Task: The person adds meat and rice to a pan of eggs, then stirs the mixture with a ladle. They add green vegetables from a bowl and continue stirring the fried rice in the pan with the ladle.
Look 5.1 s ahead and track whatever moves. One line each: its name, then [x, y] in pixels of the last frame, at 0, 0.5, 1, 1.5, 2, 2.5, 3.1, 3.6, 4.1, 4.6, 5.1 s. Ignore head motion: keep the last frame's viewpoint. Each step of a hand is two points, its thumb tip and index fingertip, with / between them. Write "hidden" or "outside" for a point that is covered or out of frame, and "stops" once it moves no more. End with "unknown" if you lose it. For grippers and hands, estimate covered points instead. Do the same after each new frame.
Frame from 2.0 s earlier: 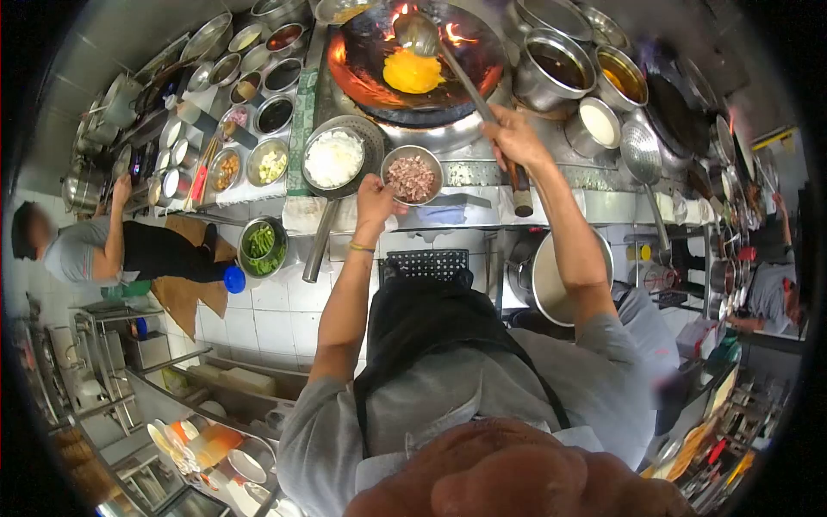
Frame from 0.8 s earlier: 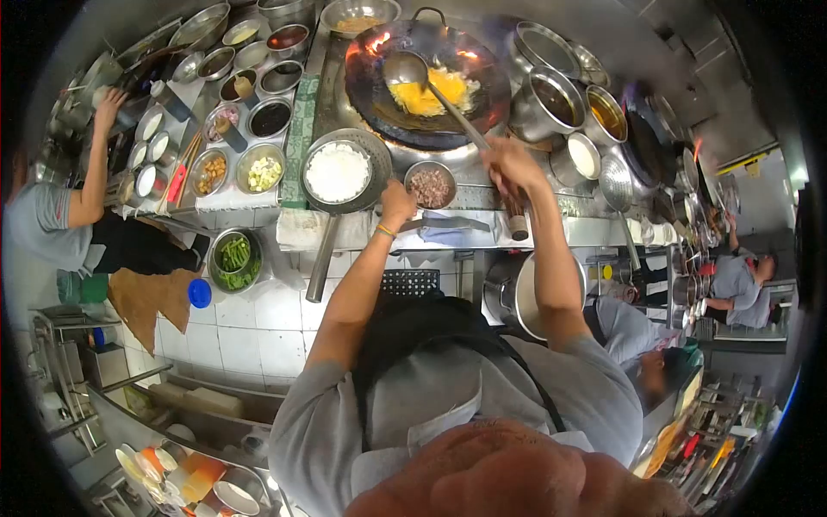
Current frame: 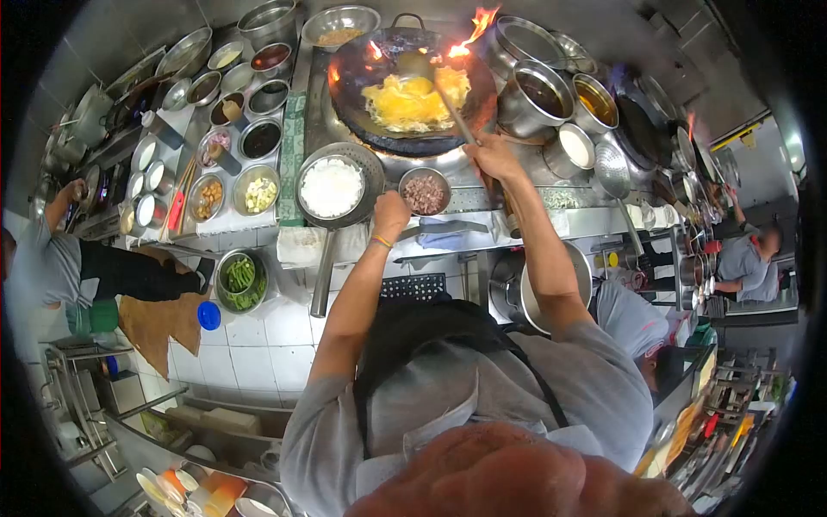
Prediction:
long metal ladle with wooden handle: [452, 110] [444, 119] [450, 127] [480, 127] [466, 133] [476, 113] [448, 116] [478, 122] [472, 115] [443, 114] [437, 120]
small steel meat bowl: [424, 193] [423, 191] [369, 200] [396, 49] [376, 57] [313, 220] [396, 207] [358, 220] [349, 226] [353, 219] [367, 214]
left hand: [406, 199]/[399, 204] [408, 193]/[402, 198] [345, 216]/[340, 224] [381, 67]/[380, 65] [359, 68]/[357, 67] [304, 241]/[308, 241] [378, 223]/[373, 232] [344, 239]/[344, 245] [335, 245]/[336, 249] [335, 238]/[336, 243] [347, 232]/[348, 238]
right hand: [467, 145]/[462, 137] [477, 158]/[467, 145] [491, 172]/[480, 159] [510, 204]/[515, 173] [505, 190]/[503, 162] [528, 159]/[520, 135] [501, 169]/[500, 147] [516, 170]/[514, 149] [492, 160]/[493, 142] [481, 166]/[481, 148] [489, 174]/[483, 150]

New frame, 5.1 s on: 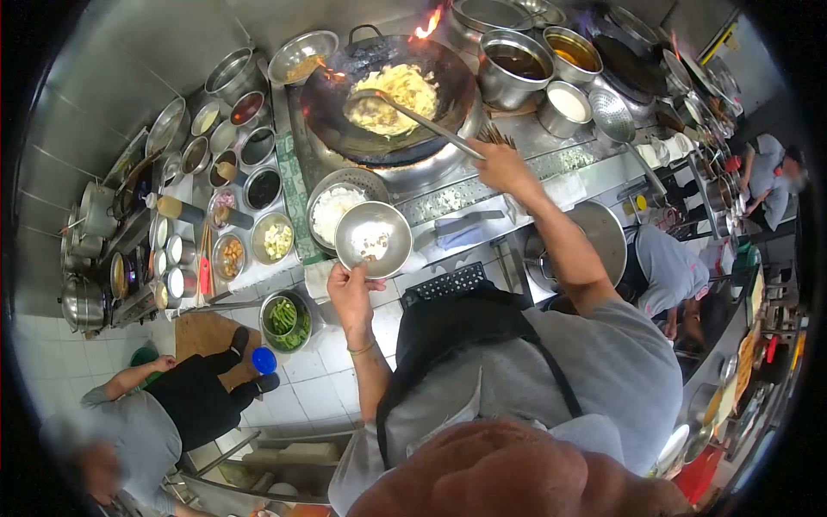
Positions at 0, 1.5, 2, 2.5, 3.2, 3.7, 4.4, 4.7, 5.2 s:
long metal ladle with wooden handle: [421, 121] [460, 114] [471, 115] [469, 106] [543, 168] [548, 185] stops
small steel meat bowl: [373, 239] [403, 235] [412, 229] [408, 237] [403, 235] [381, 250] [405, 297] [419, 266] [523, 269]
left hand: [360, 260]/[363, 266] [387, 254]/[388, 259] [394, 251]/[396, 254] [392, 258]/[393, 258] [385, 256]/[386, 257] [377, 273]/[375, 268] [409, 316]/[407, 313] [404, 285]/[403, 284] [491, 239]/[477, 245]
right hand: [484, 163]/[471, 140] [522, 160]/[508, 139] [524, 163]/[515, 139] [516, 181]/[517, 154] [565, 236]/[568, 217] [503, 257]/[505, 244] [503, 247]/[507, 234] [507, 255]/[509, 240] [501, 408]/[503, 412]

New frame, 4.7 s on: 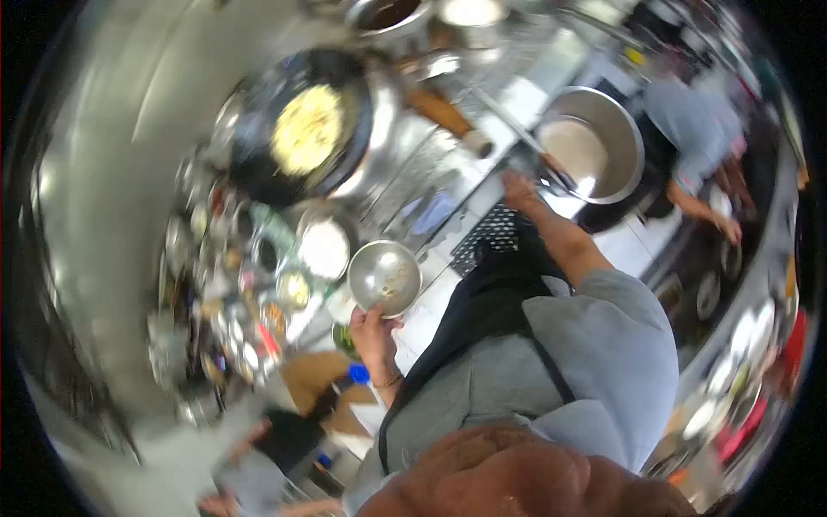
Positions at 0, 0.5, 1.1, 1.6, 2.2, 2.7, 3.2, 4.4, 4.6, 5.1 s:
small steel meat bowl: [384, 278] [473, 243] [651, 330] [738, 392] [764, 370] [764, 390] hidden hidden hidden hidden
steel rice bowl: [323, 248] [323, 248] hidden hidden hidden hidden hidden [328, 245] [309, 257] [271, 120]
left hand: [376, 303]/[377, 301] [432, 224]/[424, 234] [627, 295]/[620, 281] [735, 353]/[735, 345] [765, 362]/[764, 360] [765, 347]/[766, 341] [652, 283]/[651, 275] [330, 272]/[334, 268] [312, 286]/[316, 280] [264, 139]/[263, 139]
right hand: [506, 194]/[502, 176] [572, 342]/[577, 343] [589, 373]/[593, 368] [668, 411]/[673, 409] [668, 409]/[676, 410] [668, 407]/[677, 407] [668, 404]/[676, 400] [548, 235]/[542, 224] [555, 227]/[551, 217] [558, 258]/[558, 251]

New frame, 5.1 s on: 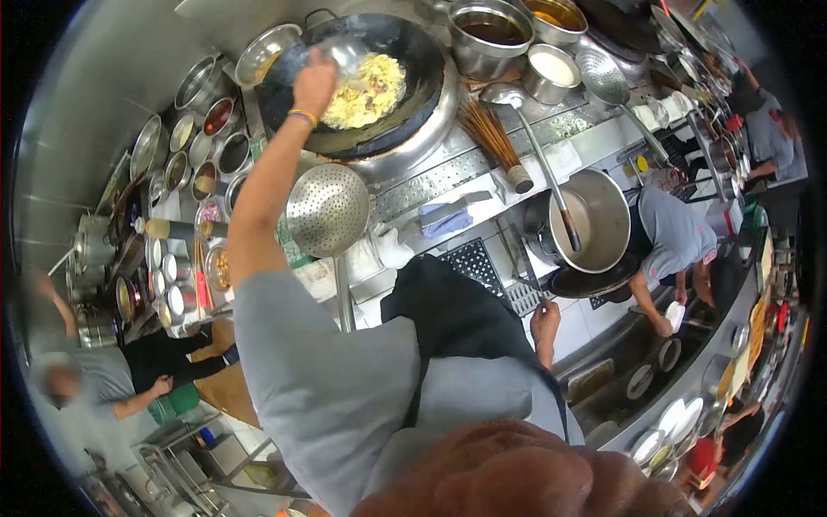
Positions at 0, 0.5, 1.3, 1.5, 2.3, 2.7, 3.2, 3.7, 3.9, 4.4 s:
steel rice bowl: [340, 58] [359, 72] [352, 63] [371, 58] [497, 148] [561, 211] [550, 222] [384, 203] [343, 228] [288, 316]
steel rice bowl: [646, 446] [646, 446] [646, 446] [646, 446] [646, 446] [646, 446] [640, 438] [643, 271] [605, 109] [339, 35]
left hand: [326, 71]/[323, 71] [330, 80]/[326, 77] [331, 57]/[330, 58] [329, 61]/[330, 63] [345, 80]/[341, 73] [437, 182]/[431, 185] [442, 207]/[431, 215] [361, 245]/[356, 229] [340, 270]/[333, 249] [290, 341]/[281, 329]
right hand: [541, 305]/[541, 299] [530, 318]/[530, 310] [544, 316]/[544, 308] [541, 320]/[542, 313] [559, 360]/[560, 355] [636, 438]/[635, 430] [630, 437]/[634, 436] [632, 297]/[634, 284] [611, 146]/[627, 130] [372, 41]/[344, 26]

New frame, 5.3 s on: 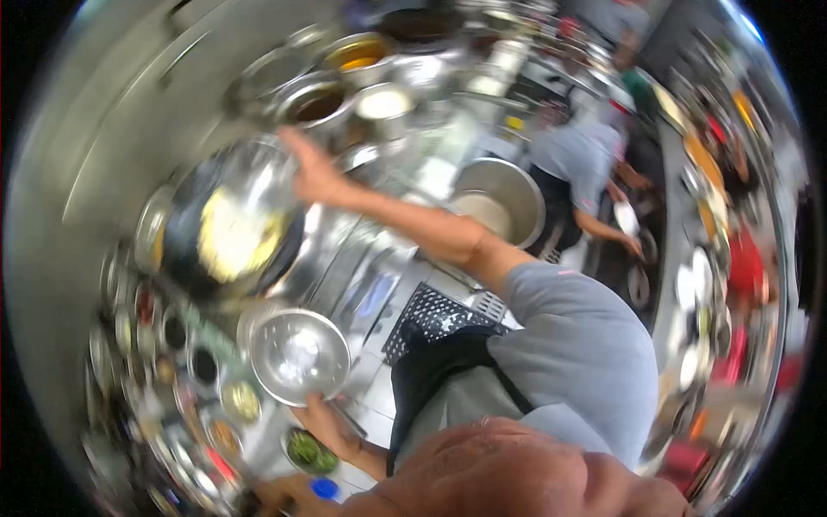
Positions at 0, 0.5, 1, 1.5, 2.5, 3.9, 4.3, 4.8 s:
steel rice bowl: [298, 357] [495, 293] [616, 299] [684, 328] [684, 328] hidden hidden hidden
steel rice bowl: [260, 176] [530, 260] [623, 299] [684, 328] [684, 328] hidden hidden hidden
steel rice bowl: [702, 356] [702, 356] [702, 356] [702, 356] [713, 350] [491, 392] [391, 467] [331, 499]
left hand: [316, 390]/[295, 377] [471, 286]/[465, 276] [614, 284]/[607, 282] [600, 284]/[590, 289] [574, 264]/[566, 264] [463, 432]/[455, 417] [391, 495]/[385, 489] outside/[339, 513]
right hand: [297, 171]/[282, 130] [548, 273]/[541, 244] [627, 316]/[622, 306] [681, 340]/[669, 342] [706, 365]/[705, 361] [526, 372]/[518, 369] [413, 441]/[408, 444] [323, 464]/[320, 468]

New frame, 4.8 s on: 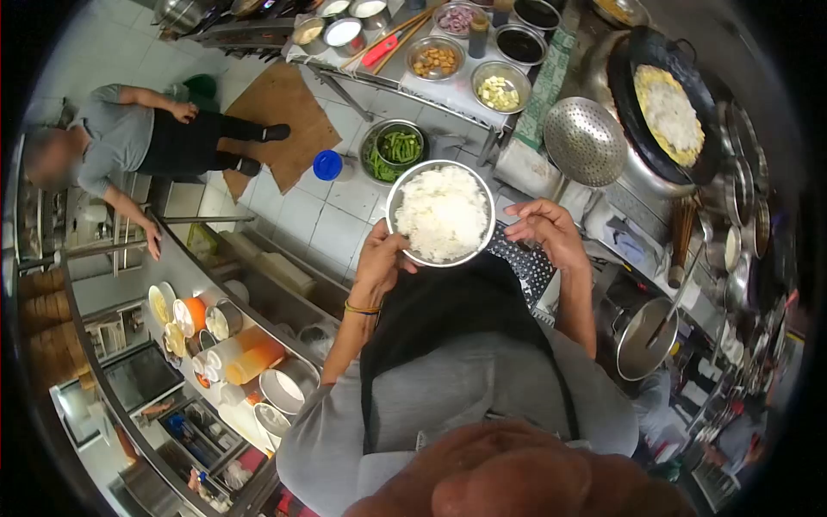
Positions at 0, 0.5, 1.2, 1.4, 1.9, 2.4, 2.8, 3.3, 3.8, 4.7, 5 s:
steel rice bowl: [441, 213] [329, 168] [259, 124] [257, 117] [255, 102] [258, 91] [284, 59] [274, 74] [279, 55] [284, 69] [297, 69]
small metal spoon: hidden hidden hidden hidden [306, 24] [327, 20] outside [333, 2] outside [353, 22] [358, 9]
left hand: [405, 239]/[408, 221] [312, 205]/[310, 194] [241, 147]/[241, 142] [240, 139]/[240, 135] [239, 124]/[239, 120] [243, 112]/[243, 108] [267, 78]/[270, 76] [257, 94]/[257, 91] [262, 74]/[264, 71] [266, 87]/[267, 85] [279, 88]/[279, 86]
right hand: [527, 217]/[520, 212] [452, 103]/[450, 98] outside outside [313, 23]/[310, 24] [338, 8]/[339, 13] outside outside/[339, 0] outside [363, 14]/[362, 17] outside/[373, 1]

